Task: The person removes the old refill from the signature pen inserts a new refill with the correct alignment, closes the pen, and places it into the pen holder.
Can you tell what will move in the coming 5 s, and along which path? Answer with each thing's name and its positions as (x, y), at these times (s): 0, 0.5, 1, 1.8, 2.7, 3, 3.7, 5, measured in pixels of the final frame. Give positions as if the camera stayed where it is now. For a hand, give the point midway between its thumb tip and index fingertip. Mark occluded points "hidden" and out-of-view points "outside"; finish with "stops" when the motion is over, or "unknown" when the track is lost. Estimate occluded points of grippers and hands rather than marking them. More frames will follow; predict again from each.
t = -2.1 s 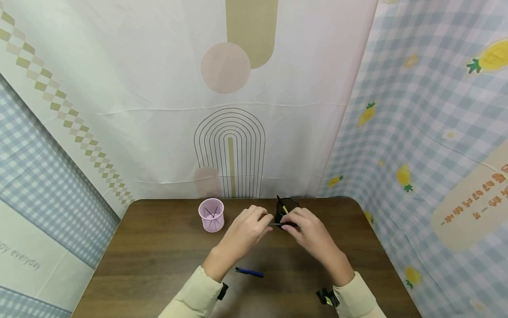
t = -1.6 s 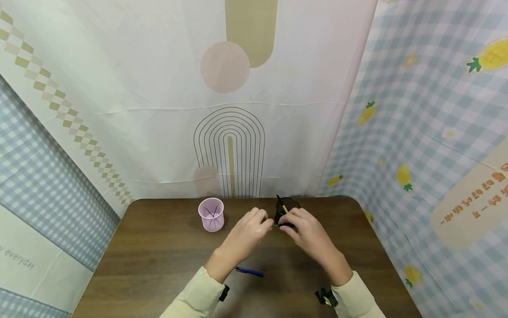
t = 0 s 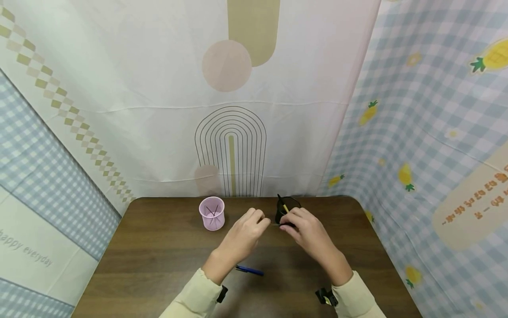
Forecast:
thin pen refill: (272, 223) (270, 223) (266, 222) (263, 222) (259, 225) (260, 227) (261, 233) (255, 237)
left hand: (263, 225) (261, 223) (256, 223) (252, 221) (247, 224) (248, 227) (251, 231) (249, 235)

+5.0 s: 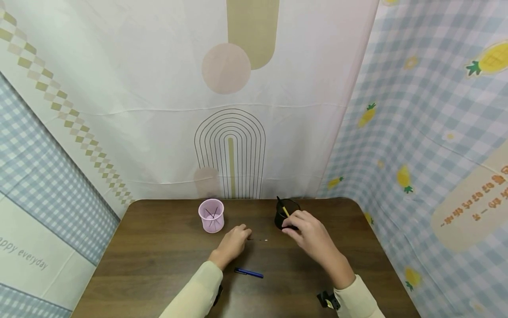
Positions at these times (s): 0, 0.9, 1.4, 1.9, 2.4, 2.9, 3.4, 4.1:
left hand: (248, 237) (248, 245) (248, 245) (248, 245) (247, 245) (245, 241) (244, 234) (234, 225)

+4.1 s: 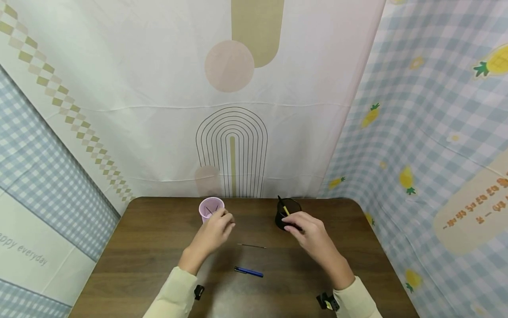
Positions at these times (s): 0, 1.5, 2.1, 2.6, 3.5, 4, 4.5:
left hand: (235, 224) (214, 207) (215, 205) (218, 205) stops

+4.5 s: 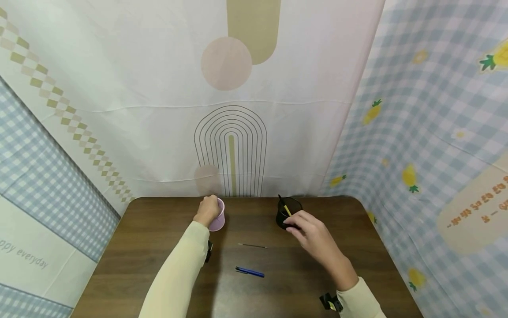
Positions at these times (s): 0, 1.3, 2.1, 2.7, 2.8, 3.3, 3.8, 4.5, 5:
thin pen refill: hidden hidden (219, 199) (221, 199) (222, 199) (225, 200) (235, 205) (251, 212) (261, 217)
left hand: (219, 207) (218, 207) (223, 201) (226, 199) (227, 200) (229, 201) (240, 206) (255, 212) (264, 218)

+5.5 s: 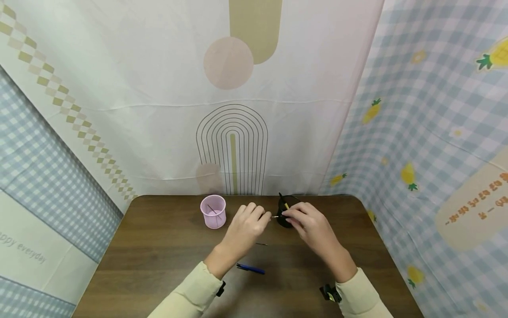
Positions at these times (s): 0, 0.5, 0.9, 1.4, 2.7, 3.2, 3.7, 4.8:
left hand: (270, 216) (272, 216) (276, 218) (277, 219) (271, 216) (261, 219) (258, 218) (267, 220)

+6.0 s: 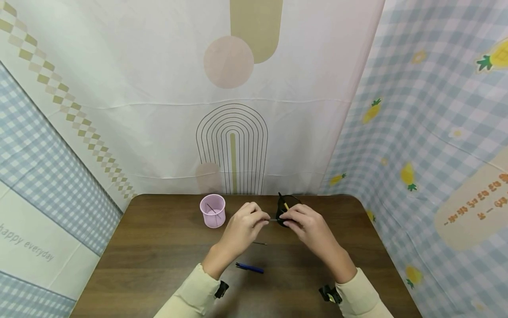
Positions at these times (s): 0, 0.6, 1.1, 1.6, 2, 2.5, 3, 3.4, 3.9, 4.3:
left hand: (270, 220) (272, 221) (272, 220) (271, 218) (264, 221) (260, 235) (259, 251) (259, 265) (252, 269) (250, 270)

